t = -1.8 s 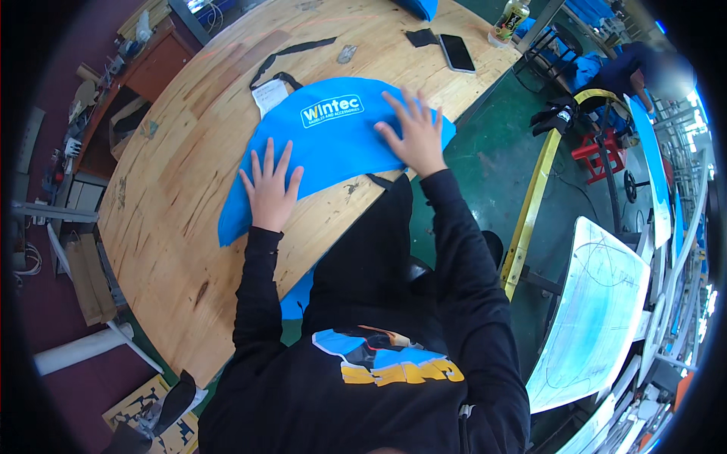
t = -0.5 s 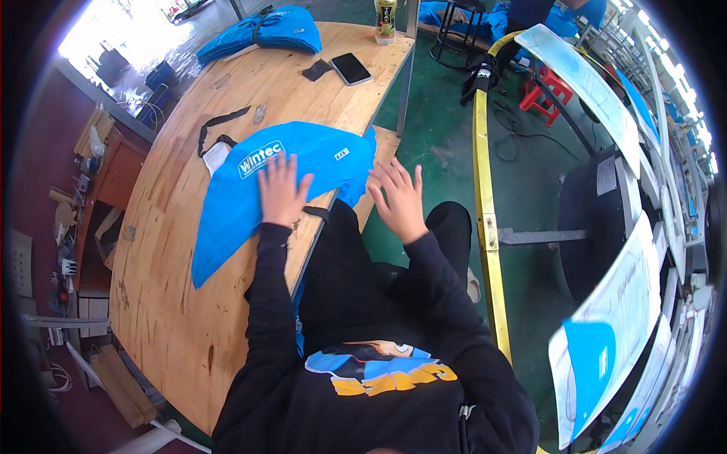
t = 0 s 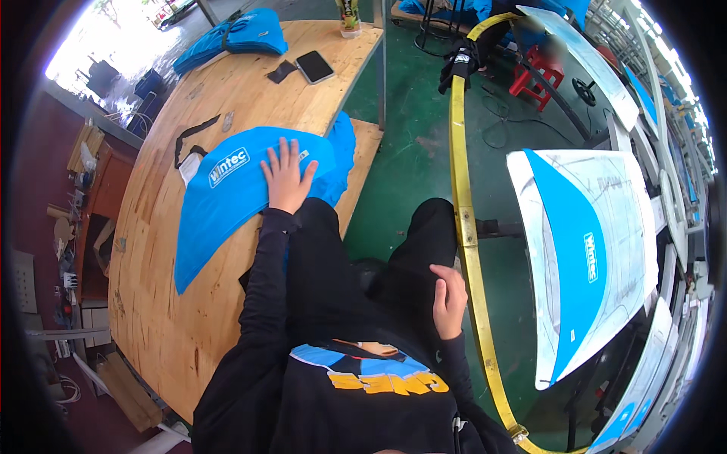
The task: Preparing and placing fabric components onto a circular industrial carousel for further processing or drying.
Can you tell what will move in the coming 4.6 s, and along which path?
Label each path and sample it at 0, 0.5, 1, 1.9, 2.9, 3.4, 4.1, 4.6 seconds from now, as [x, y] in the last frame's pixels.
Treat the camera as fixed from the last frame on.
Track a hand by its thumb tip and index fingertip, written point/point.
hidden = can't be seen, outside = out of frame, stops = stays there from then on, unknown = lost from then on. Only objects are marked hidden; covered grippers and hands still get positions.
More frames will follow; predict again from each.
blue Wintec fabric panel: [579, 257] [589, 253] [589, 253] [473, 276] [207, 175] [234, 185] [229, 188] [221, 195]
left hand: [318, 163]/[299, 140] [528, 159]/[535, 139] [540, 163]/[538, 152] [422, 204]/[432, 185] [163, 251]/[165, 243] [180, 259]/[178, 254] [181, 261]/[176, 256] [180, 266]/[175, 262]
right hand: [440, 280]/[437, 269] [564, 344]/[574, 342] [568, 329]/[571, 333] [540, 283]/[558, 281] [348, 112]/[357, 106] [355, 151]/[365, 143] [197, 189]/[194, 187] [195, 192]/[192, 189]

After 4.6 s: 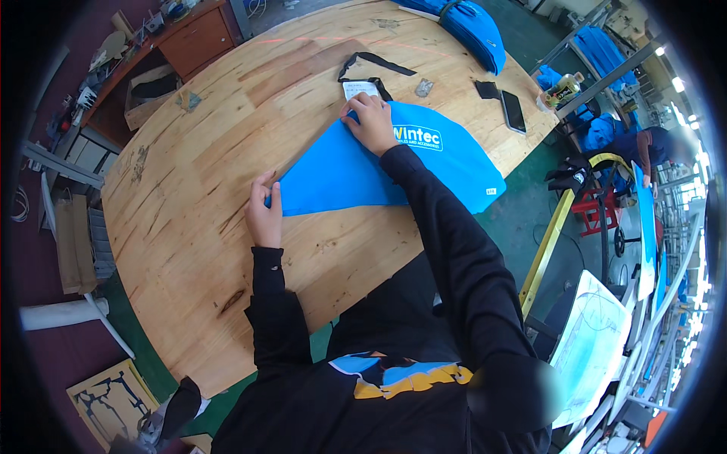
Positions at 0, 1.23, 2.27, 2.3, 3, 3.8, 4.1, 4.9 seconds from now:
blue Wintec fabric panel: outside outside outside [547, 343] [555, 348] [500, 291] [441, 298] [436, 168]
left hand: [277, 184]/[270, 174] [311, 200]/[307, 170] [575, 347]/[592, 342] [584, 320]/[598, 312] [590, 306]/[591, 297] [515, 258]/[499, 254] [338, 241]/[341, 232] [267, 176]/[264, 177]
right hand: [346, 120]/[346, 116] [465, 190]/[473, 167] [529, 417]/[534, 422] [528, 419]/[533, 424] [555, 402]/[553, 404] [576, 360]/[572, 355] [566, 329]/[561, 326] [518, 183]/[514, 184]

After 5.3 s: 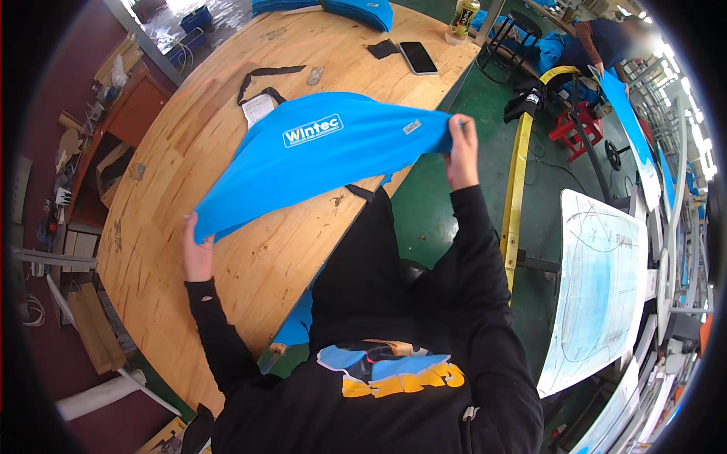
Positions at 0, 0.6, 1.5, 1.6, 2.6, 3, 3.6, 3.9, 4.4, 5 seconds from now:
blue Wintec fabric panel: [318, 150] [305, 95] [318, 142] [317, 140] stops
blue Wintec fabric panel: outside outside outside outside outside outside outside outside [595, 303] [589, 296]
left hand: [192, 217]/[193, 216] [155, 171]/[160, 166] [207, 200]/[202, 214] [205, 204]/[199, 214] [310, 250]/[319, 243] [310, 244]/[320, 238] [298, 235]/[305, 227] [328, 218]/[336, 210] [569, 217]/[577, 208] [577, 208]/[579, 199]
right hand: [458, 118]/[454, 120] [468, 56]/[459, 57] [442, 130]/[439, 133] [438, 134]/[435, 137] [456, 332]/[460, 340] [457, 334]/[463, 341] [461, 312]/[469, 317] [482, 307]/[486, 304] [557, 382]/[562, 384] [552, 384]/[551, 391]

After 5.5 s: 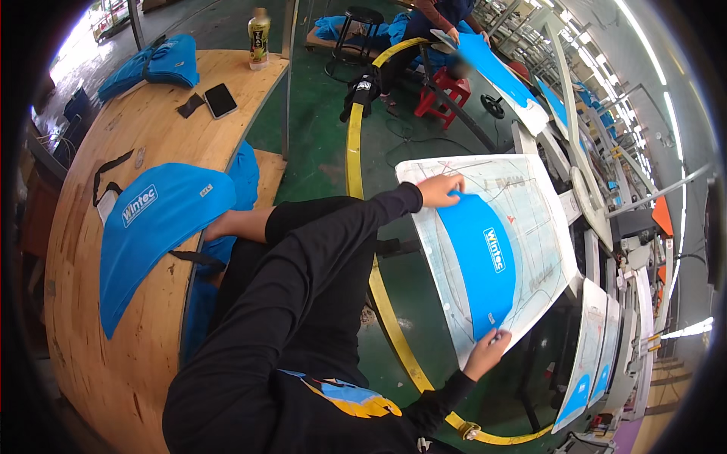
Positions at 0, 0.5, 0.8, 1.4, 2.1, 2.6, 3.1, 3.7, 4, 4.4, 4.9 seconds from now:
blue Wintec fabric panel: [482, 253] [526, 255] [324, 301] [102, 311] [126, 220] [138, 220] [147, 222] stops
left hand: [458, 201]/[461, 190] [499, 285]/[520, 268] [265, 273]/[294, 239] [67, 328]/[60, 306] [86, 302]/[86, 291] [94, 308]/[93, 300] [99, 315]/[97, 307] [100, 311]/[94, 303] [112, 302]/[105, 291] [110, 299]/[104, 289] [335, 248]/[344, 238]
right hand: [495, 331]/[499, 333] [516, 308]/[517, 298] [471, 287]/[468, 272] [363, 165]/[358, 154] [250, 143]/[246, 150] [259, 158]/[256, 165] [265, 169]/[263, 175] [288, 191]/[292, 180] [313, 254]/[312, 227] [330, 270]/[330, 253] [450, 298]/[451, 288]

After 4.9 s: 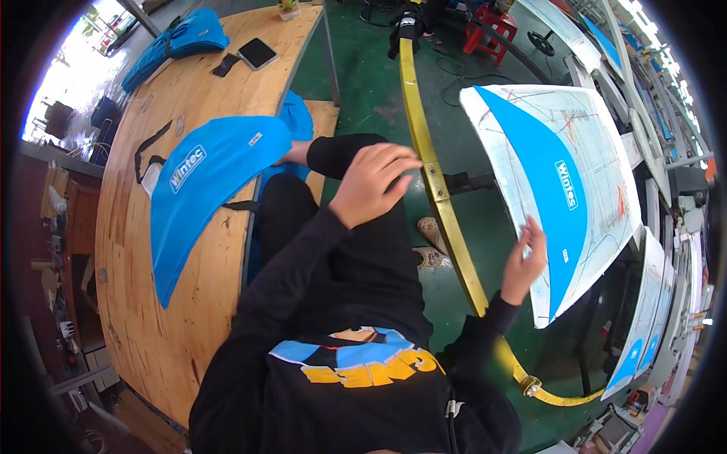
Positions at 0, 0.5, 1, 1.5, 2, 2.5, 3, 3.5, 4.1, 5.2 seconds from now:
blue Wintec fabric panel: [554, 188] [554, 186] [556, 189] [570, 210] [426, 249] [270, 267] [163, 173] [187, 183] [139, 161] [196, 184]
left hand: [406, 175]/[415, 163] [485, 110]/[484, 93] [501, 106]/[499, 98] [565, 208]/[563, 198] [407, 248]/[411, 238] [154, 269]/[161, 253] [119, 284]/[121, 278] [144, 281]/[141, 276] [84, 271]/[80, 260] [156, 288]/[152, 284]
right hand: [527, 232]/[529, 221] [561, 295]/[566, 296] [561, 299]/[563, 300] [580, 242]/[580, 239] [508, 251]/[518, 249] [440, 136]/[438, 126] [266, 66]/[262, 67] [295, 105]/[290, 107] [247, 20]/[240, 24] [311, 119]/[309, 117]

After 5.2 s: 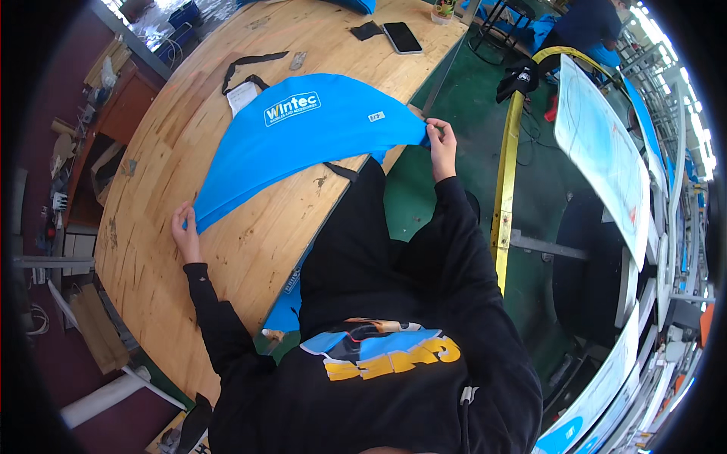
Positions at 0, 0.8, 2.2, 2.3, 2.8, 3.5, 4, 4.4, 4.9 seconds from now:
blue Wintec fabric panel: [559, 437] [559, 437] [597, 277] [599, 278] [620, 274] [445, 235] [278, 120] [279, 118] [290, 128]
left hand: [190, 209]/[187, 203] [189, 195]/[182, 187] [573, 192]/[572, 185] [574, 193]/[570, 186] [603, 270]/[602, 270] [356, 230]/[367, 209] [134, 180]/[150, 162] [187, 200]/[192, 193] [183, 205]/[188, 200]
right hand: [430, 126]/[428, 122] [437, 153]/[441, 150] [560, 363]/[564, 367] [567, 359]/[572, 363] [614, 274]/[621, 276] [556, 246]/[566, 238] [507, 54]/[514, 44] [429, 114]/[432, 108] [440, 119]/[443, 114]

